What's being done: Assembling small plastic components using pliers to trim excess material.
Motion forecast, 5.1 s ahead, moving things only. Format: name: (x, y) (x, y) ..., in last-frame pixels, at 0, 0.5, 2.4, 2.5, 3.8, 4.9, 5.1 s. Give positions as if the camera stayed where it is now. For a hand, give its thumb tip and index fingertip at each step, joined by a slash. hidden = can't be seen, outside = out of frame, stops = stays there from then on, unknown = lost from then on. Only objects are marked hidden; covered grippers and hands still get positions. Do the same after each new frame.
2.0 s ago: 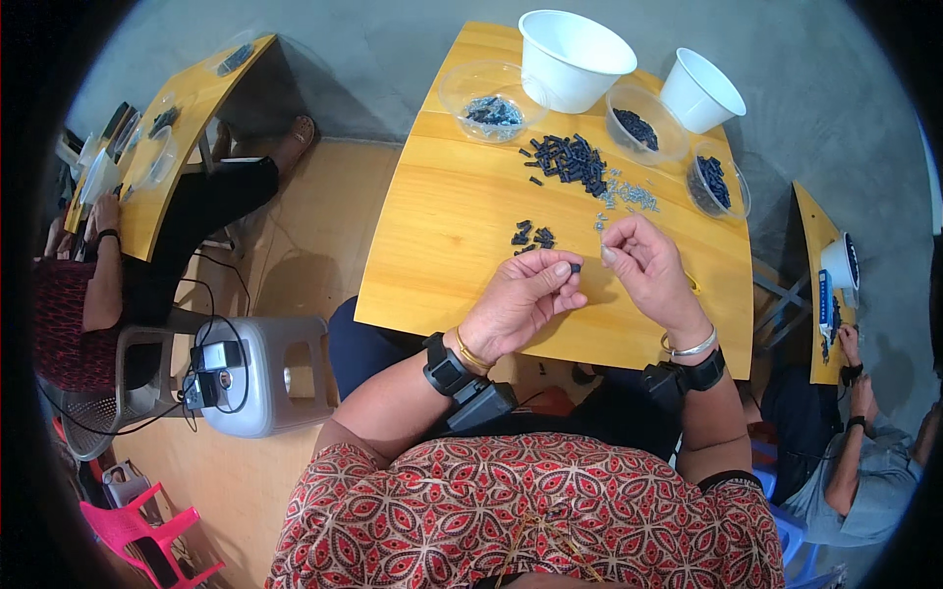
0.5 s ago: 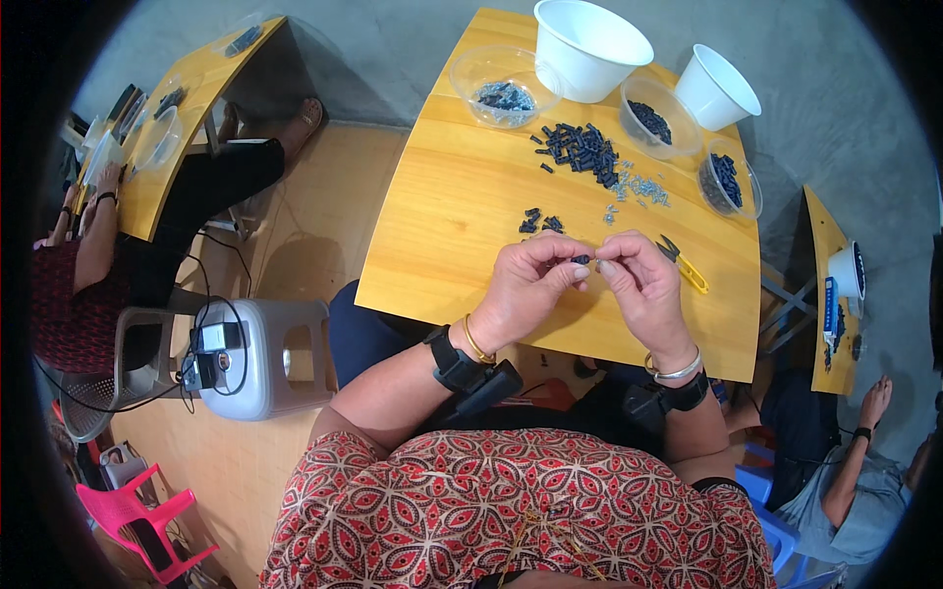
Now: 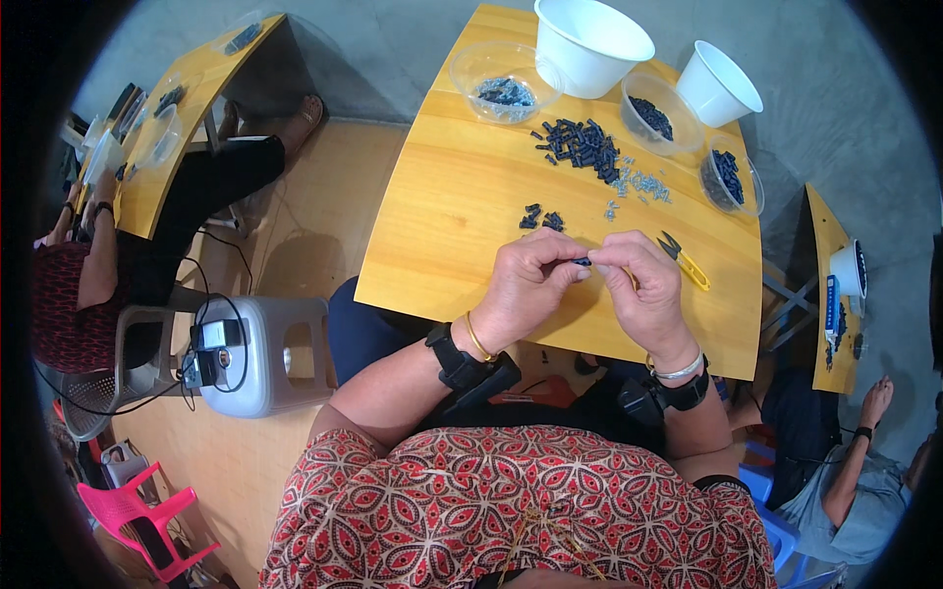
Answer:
black plastic sleeve: (582, 262) (584, 267) hidden hidden (583, 268) (586, 278) (589, 283)
small black plastic plug: hidden hidden hidden hidden (619, 257) (595, 281) (594, 285)
left hand: (578, 272)/(583, 262) (577, 276)/(580, 269) (588, 318)/(594, 319) (588, 320)/(595, 320) (576, 275)/(584, 272) (579, 281)/(583, 282) (582, 284)/(586, 285)
right hand: (604, 265)/(597, 259) (609, 272)/(598, 263) (559, 205)/(558, 202) (553, 204)/(551, 201) (627, 257)/(618, 251) (600, 287)/(601, 283) (595, 289)/(596, 286)

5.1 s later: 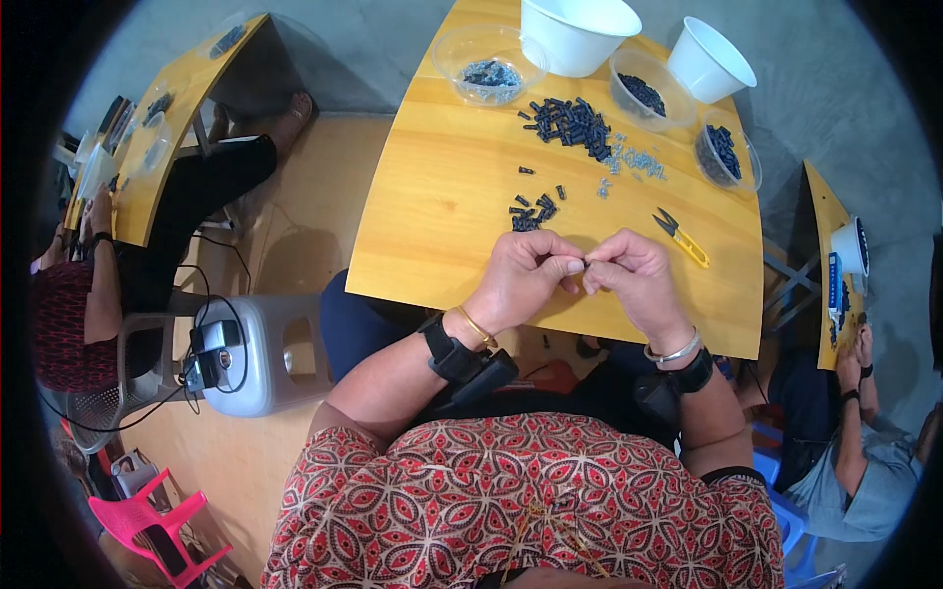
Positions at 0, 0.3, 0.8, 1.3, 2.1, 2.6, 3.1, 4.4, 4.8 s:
black plastic sleeve: (584, 264) (588, 252) (601, 260) (600, 279) hidden hidden (594, 242) hidden hidden
small black plastic plug: (588, 265) (594, 250) (610, 264) (605, 279) hidden hidden (601, 241) hidden hidden
left hand: (576, 265)/(580, 266) (576, 257)/(582, 255) (596, 270)/(602, 258) (592, 286)/(592, 283) (581, 291)/(581, 295) (590, 257)/(587, 261) (575, 243)/(580, 250) (586, 275)/(592, 280) (576, 276)/(585, 282)
right hand: (590, 269)/(591, 266) (605, 256)/(600, 243) (609, 275)/(613, 270) (611, 293)/(610, 291) (600, 243)/(589, 249) (618, 237)/(615, 223) (603, 250)/(605, 241) (604, 168)/(603, 164) (580, 150)/(571, 142)

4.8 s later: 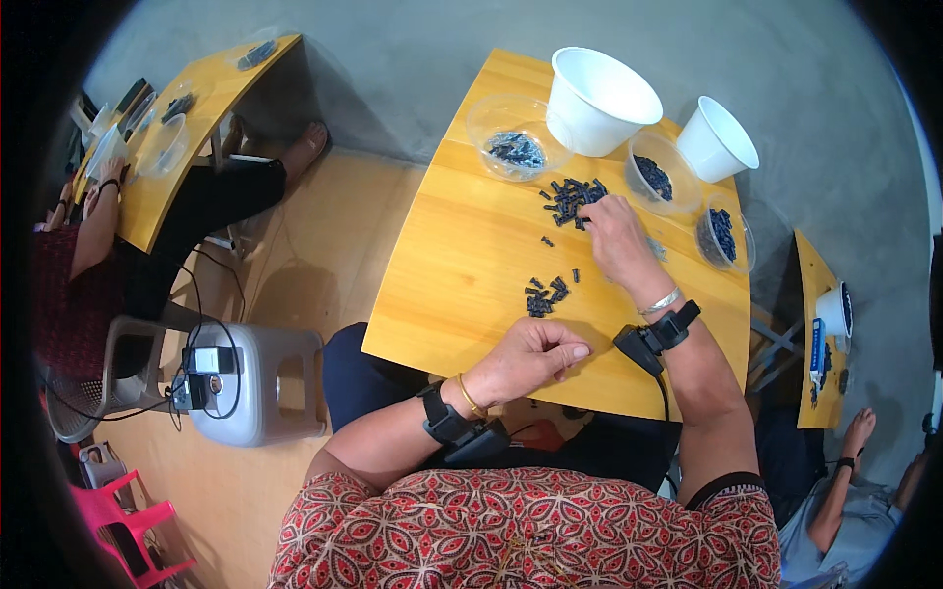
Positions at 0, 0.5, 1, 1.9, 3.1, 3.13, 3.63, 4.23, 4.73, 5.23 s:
black plastic sleeve: hidden hidden hidden (593, 345) (585, 333) (585, 334) (583, 329) (581, 321) stops
left hand: (581, 354)/(588, 358) (576, 346)/(581, 352) (577, 345)/(581, 351) (582, 341)/(586, 341) (574, 332)/(585, 338) (574, 332)/(585, 337) (571, 329)/(583, 331) (569, 323)/(581, 320) stops
right hand: (592, 229)/(584, 221) (595, 240)/(592, 233) (603, 246)/(603, 243) (592, 353)/(592, 346) (623, 273)/(626, 270) (625, 273)/(629, 270) (620, 278)/(624, 276) (616, 307)/(606, 294) (600, 305)/(597, 299) (604, 306)/(594, 295)

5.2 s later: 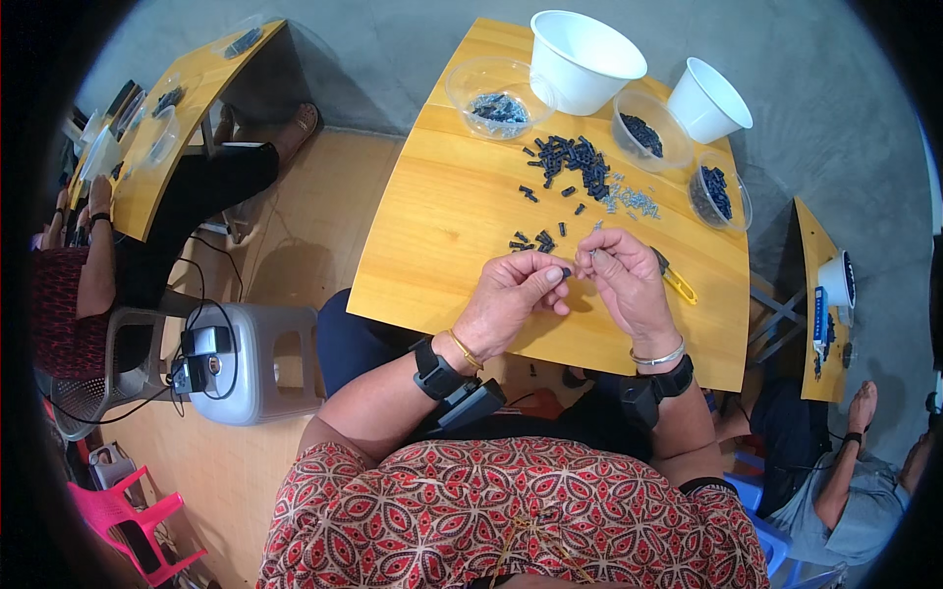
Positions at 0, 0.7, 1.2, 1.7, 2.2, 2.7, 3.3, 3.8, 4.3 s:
left hand: (552, 275)/(567, 272) (552, 272)/(565, 265) (554, 273)/(562, 270) (555, 272)/(563, 269) (554, 274)/(562, 261) (562, 280)/(571, 266) (565, 286)/(569, 276) (565, 287)/(569, 281) (565, 297)/(570, 294)
right hand: (592, 259)/(581, 248) (584, 268)/(582, 264) (586, 273)/(573, 266) (581, 279)/(573, 271) (580, 278)/(577, 272) (592, 270)/(591, 267) (589, 276)/(586, 273) (589, 286)/(582, 277) (577, 319)/(577, 281)

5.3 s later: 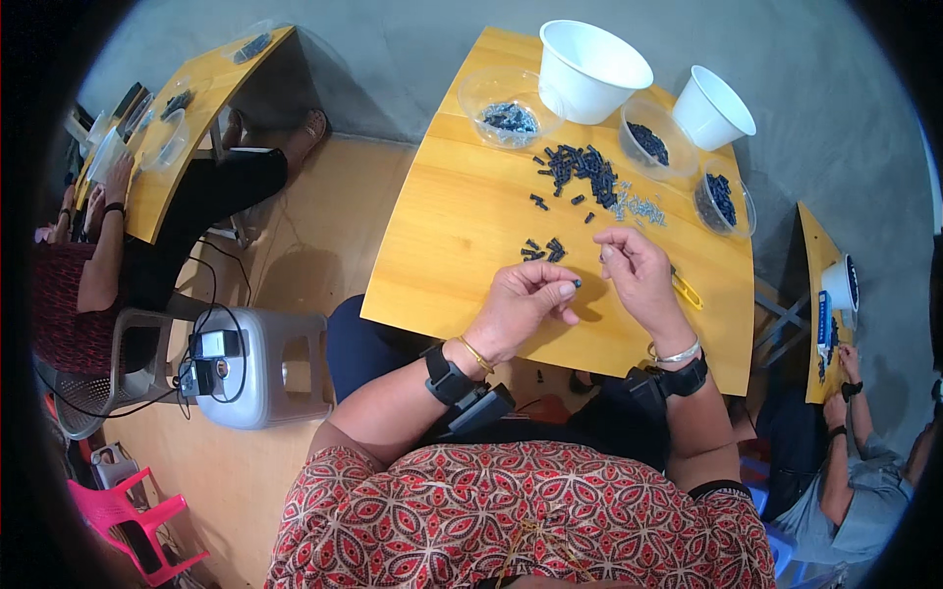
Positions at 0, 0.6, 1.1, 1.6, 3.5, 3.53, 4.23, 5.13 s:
black plastic sleeve: (576, 283) (579, 284) (580, 286) (580, 289) (591, 313) (593, 312) hidden (620, 307)
small black plastic plug: hidden (601, 287) (592, 283) (588, 289) hidden hidden hidden (626, 310)
left hand: (566, 291)/(574, 287) (571, 293)/(576, 281) (572, 294)/(578, 282) (573, 299)/(577, 290) (584, 317)/(584, 313) (584, 318)/(584, 314) (577, 322)/(573, 325) (605, 309)/(604, 315)
right hand: (602, 255)/(600, 247) (610, 277)/(609, 280) (603, 277)/(606, 285) (597, 280)/(603, 292) (601, 322)/(598, 319) (605, 313)/(602, 309) (591, 276)/(583, 272) (620, 319)/(627, 308)

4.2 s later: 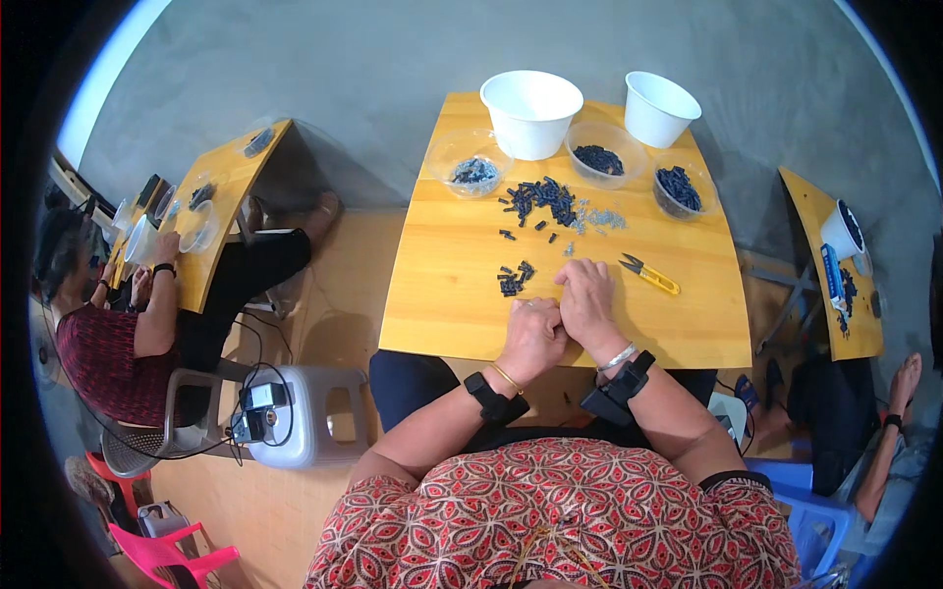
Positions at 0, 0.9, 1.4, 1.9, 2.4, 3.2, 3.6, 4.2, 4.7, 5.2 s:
black plastic sleeve: (541, 225) (541, 225) (541, 225) (541, 225) (541, 225) (546, 250) (530, 314) (526, 306) (521, 297) (534, 295)
left hand: (562, 327)/(559, 330) (564, 305)/(568, 311) (558, 321)/(563, 326) (506, 306)/(498, 293) (517, 326)/(473, 268) (508, 310)/(479, 267) (524, 316)/(529, 314) (521, 311)/(527, 309) (515, 304)/(523, 299) (523, 302)/(535, 296)
right hand: (568, 285)/(560, 283) (582, 310)/(584, 299) (602, 319)/(600, 305) (686, 229)/(687, 224) (583, 232)/(580, 229) (554, 257)/(549, 252) (550, 306)/(544, 299) (569, 256)/(569, 251) (575, 253)/(579, 253) (554, 298)/(553, 291)

